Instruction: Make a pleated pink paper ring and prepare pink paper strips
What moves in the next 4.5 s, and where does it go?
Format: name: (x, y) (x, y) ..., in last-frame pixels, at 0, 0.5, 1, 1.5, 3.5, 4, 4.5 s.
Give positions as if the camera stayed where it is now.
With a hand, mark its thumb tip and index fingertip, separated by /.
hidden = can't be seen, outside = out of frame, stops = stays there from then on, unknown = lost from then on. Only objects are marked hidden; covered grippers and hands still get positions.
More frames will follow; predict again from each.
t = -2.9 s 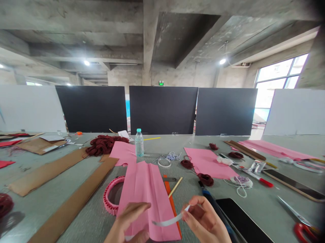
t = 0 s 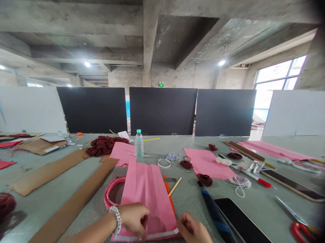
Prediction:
creased pink paper sheet: (145, 197) (145, 197) (145, 197) (145, 197) (142, 200) (147, 189) (161, 178)
left hand: (148, 242)/(143, 231) outside/(142, 235) outside/(144, 236) (145, 241)/(143, 238) (168, 228)/(173, 230) (163, 204)/(167, 212) (159, 204)/(164, 209)
right hand: (178, 221)/(182, 230) (180, 226)/(181, 229) (183, 232)/(182, 233) (185, 233)/(182, 234) unknown

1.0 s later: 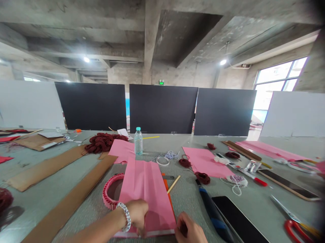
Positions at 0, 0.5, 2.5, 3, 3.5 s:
creased pink paper sheet: (144, 193) (144, 193) (140, 198) (144, 188) (160, 176)
left hand: (143, 239)/(142, 232) (143, 237)/(141, 234) (166, 225)/(171, 226) (162, 201)/(166, 209) (158, 202)/(163, 206)

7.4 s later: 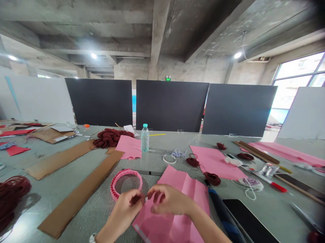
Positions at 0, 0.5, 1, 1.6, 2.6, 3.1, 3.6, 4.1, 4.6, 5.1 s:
creased pink paper sheet: (179, 202) (179, 202) (178, 200) (175, 190) (175, 193) (176, 199) (176, 200) (177, 201) (183, 204) (165, 176)
left hand: (143, 200)/(146, 205) (147, 195)/(150, 195) (134, 190)/(136, 197) (152, 173)/(151, 178) (170, 170)/(169, 178) (172, 177)/(173, 187) (171, 177)/(173, 189) (172, 181)/(179, 187) (175, 188)/(184, 193) (155, 154)/(156, 161)
right hand: (152, 211)/(147, 200) (151, 192)/(151, 193) (148, 195)/(145, 196) (164, 155)/(161, 157) (186, 166)/(182, 170) (186, 170)/(184, 175) (183, 168)/(181, 173) (187, 171)/(185, 175) (183, 178)/(188, 170) (181, 168)/(176, 160)

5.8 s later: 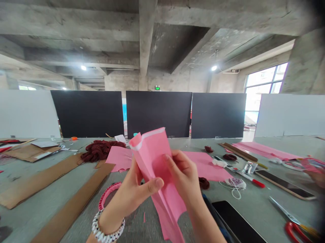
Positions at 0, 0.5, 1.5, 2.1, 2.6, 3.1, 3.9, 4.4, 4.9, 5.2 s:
creased pink paper sheet: (158, 175) (149, 172) (148, 184) (144, 187) (134, 181) (143, 185) (147, 192) (149, 193) (147, 192) (147, 189)
white double-sided tape strip: (154, 132) (149, 136) hidden hidden hidden hidden hidden hidden hidden hidden
left hand: (158, 178)/(154, 154) (161, 174)/(150, 156) (151, 178)/(133, 141) (131, 174)/(130, 174) unknown
right hand: (167, 156)/(165, 158) (159, 162)/(155, 160) (176, 175)/(176, 149) (174, 176)/(171, 178) (175, 178)/(174, 159) (176, 171)/(174, 172) (162, 164)/(157, 165) (164, 163)/(161, 166) (150, 172)/(144, 163) (146, 169)/(143, 169)

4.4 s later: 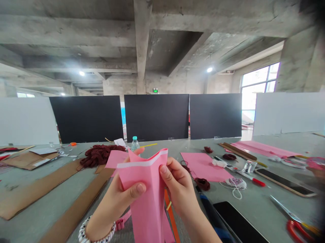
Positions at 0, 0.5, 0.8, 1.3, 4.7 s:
creased pink paper sheet: (148, 196) (146, 196) (146, 192) (146, 200) (158, 201)
left hand: (144, 181)/(141, 158) (137, 166)/(140, 159) (142, 163)/(143, 151) (134, 156)/(138, 150) outside
right hand: (162, 165)/(159, 169) (148, 176)/(142, 166) (144, 173)/(142, 173) (132, 185)/(133, 185) (153, 197)/(151, 191)

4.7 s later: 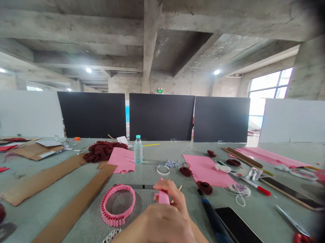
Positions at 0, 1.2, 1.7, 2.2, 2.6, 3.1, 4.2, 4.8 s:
creased pink paper sheet: (164, 200) (152, 205) (150, 217) (147, 219) (143, 212) (143, 212) (142, 207) (140, 204)
left hand: outside (137, 162)/(147, 170) (143, 173)/(147, 177) (140, 172)/(141, 178) (138, 174)/(139, 180) (141, 176)/(142, 184) (137, 173)/(140, 175) (136, 173)/(137, 182)
right hand: (156, 196)/(154, 190) (161, 214)/(158, 234) (144, 200)/(141, 219) (145, 205)/(135, 224) (146, 204)/(140, 224) (148, 204)/(143, 226) (144, 205)/(146, 220) (141, 214)/(148, 224)

